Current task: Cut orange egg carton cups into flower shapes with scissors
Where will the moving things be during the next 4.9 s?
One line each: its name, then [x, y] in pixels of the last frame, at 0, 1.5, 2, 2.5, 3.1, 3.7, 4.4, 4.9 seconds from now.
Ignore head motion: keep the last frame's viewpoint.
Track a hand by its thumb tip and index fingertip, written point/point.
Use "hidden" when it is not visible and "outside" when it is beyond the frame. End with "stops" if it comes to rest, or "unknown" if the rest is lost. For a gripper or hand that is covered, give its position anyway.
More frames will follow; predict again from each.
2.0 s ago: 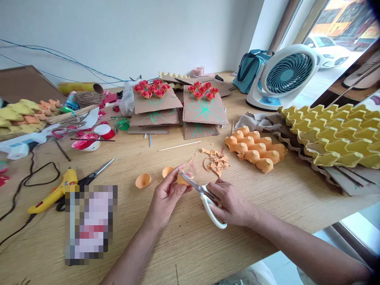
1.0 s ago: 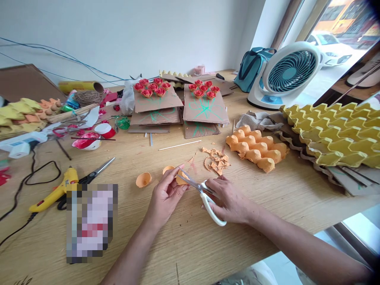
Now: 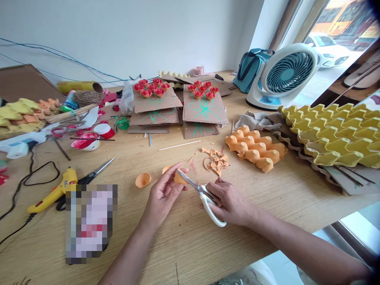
white-handled scissors: [202, 192] [201, 191] [203, 192] [203, 193] [202, 191] [204, 190] [212, 177] [204, 190]
right hand: [200, 203]/[215, 204] [200, 204]/[214, 203] [201, 205]/[213, 203] [201, 204]/[215, 205] [201, 206]/[214, 202] [200, 200]/[213, 203] [211, 187]/[213, 195] [201, 203]/[210, 204]

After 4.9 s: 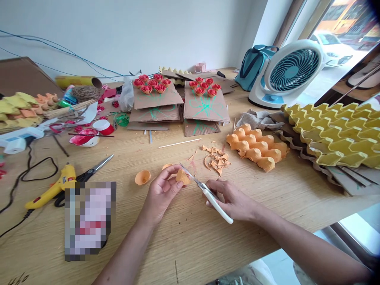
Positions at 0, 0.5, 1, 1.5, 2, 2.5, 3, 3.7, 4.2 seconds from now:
white-handled scissors: [204, 188] [204, 189] [204, 190] [204, 191] [209, 180] [211, 178] [211, 178] [207, 180] [209, 184]
orange egg carton cup: [183, 177] [183, 177] [184, 178] [183, 177] [184, 175] [174, 177] [165, 168] [159, 161] [158, 162]
left hand: [183, 181]/[182, 168] [187, 184]/[183, 170] [186, 186]/[183, 171] [185, 186]/[182, 169] [177, 177]/[183, 165] [168, 179]/[171, 166] unknown
right hand: [201, 202]/[211, 203] [202, 204]/[211, 199] [202, 204]/[214, 202] [201, 204]/[217, 203] [206, 193]/[214, 195] [209, 191]/[214, 192] [206, 190]/[213, 193] [205, 192]/[216, 196] [213, 192]/[222, 193]

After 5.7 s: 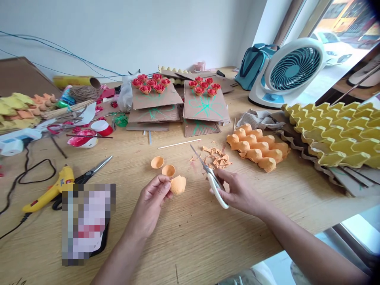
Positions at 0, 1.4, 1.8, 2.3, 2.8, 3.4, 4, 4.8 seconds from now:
orange egg carton cup: [178, 185] [200, 203] [199, 206] [199, 206] [200, 208] [196, 208] [198, 209] [197, 204]
left hand: [171, 183]/[171, 187] [194, 195]/[193, 198] [194, 196]/[192, 202] [192, 196]/[193, 199] [190, 201]/[195, 205] [186, 197]/[188, 201] [188, 199]/[192, 205] [189, 198]/[192, 196]
right hand: [208, 189]/[215, 188] [204, 199]/[203, 185] [201, 205]/[202, 188] [205, 202]/[202, 187] [201, 207]/[202, 191] [202, 204]/[202, 191] [202, 202]/[202, 190] [203, 197]/[202, 186]

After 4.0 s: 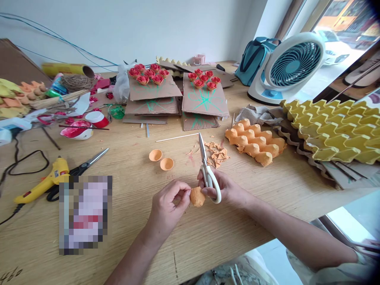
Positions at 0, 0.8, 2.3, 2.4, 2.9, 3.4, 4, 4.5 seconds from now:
white-handled scissors: [207, 167] [209, 165] [207, 167] [207, 167] [211, 163] [214, 160] [202, 183] [200, 184]
orange egg carton cup: [198, 197] [197, 192] [197, 196] [196, 196] [196, 189] [191, 185] [179, 175] [180, 175]
left hand: [187, 191]/[190, 196] [187, 189]/[190, 188] [189, 187]/[189, 191] [186, 185]/[186, 189] [182, 181]/[185, 179] [190, 186]/[195, 178] [175, 179]/[179, 167] [180, 181]/[177, 165]
right hand: [201, 193]/[200, 182] [201, 188]/[200, 178] [201, 194]/[200, 181] [201, 194]/[200, 182] [203, 186]/[203, 175] [203, 179]/[204, 170] [199, 200]/[203, 195] [199, 202]/[207, 191]

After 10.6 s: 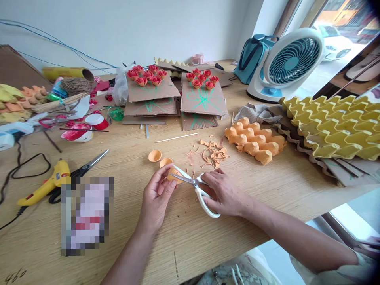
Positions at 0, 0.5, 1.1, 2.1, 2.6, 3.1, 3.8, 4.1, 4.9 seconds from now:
white-handled scissors: [197, 184] [197, 180] [199, 182] [203, 178] [204, 167] [212, 160] [209, 170] [208, 168] [211, 161]
orange egg carton cup: [175, 175] [177, 177] [177, 176] [172, 179] [181, 182] [186, 184] [190, 189] [190, 188] [193, 183]
left hand: [175, 180]/[172, 166] [180, 181]/[173, 172] [180, 182]/[174, 173] [178, 183]/[176, 165] [190, 190]/[185, 171] [193, 192]/[189, 175] [192, 191]/[197, 184] [197, 192]/[194, 180] [188, 189]/[190, 186]
right hand: [198, 196]/[207, 193] [200, 192]/[207, 187] [201, 191]/[210, 193] [201, 188]/[209, 192] [197, 192]/[202, 183] [201, 182]/[204, 172] [199, 194]/[200, 184] [199, 192]/[199, 181] [203, 182]/[203, 173]

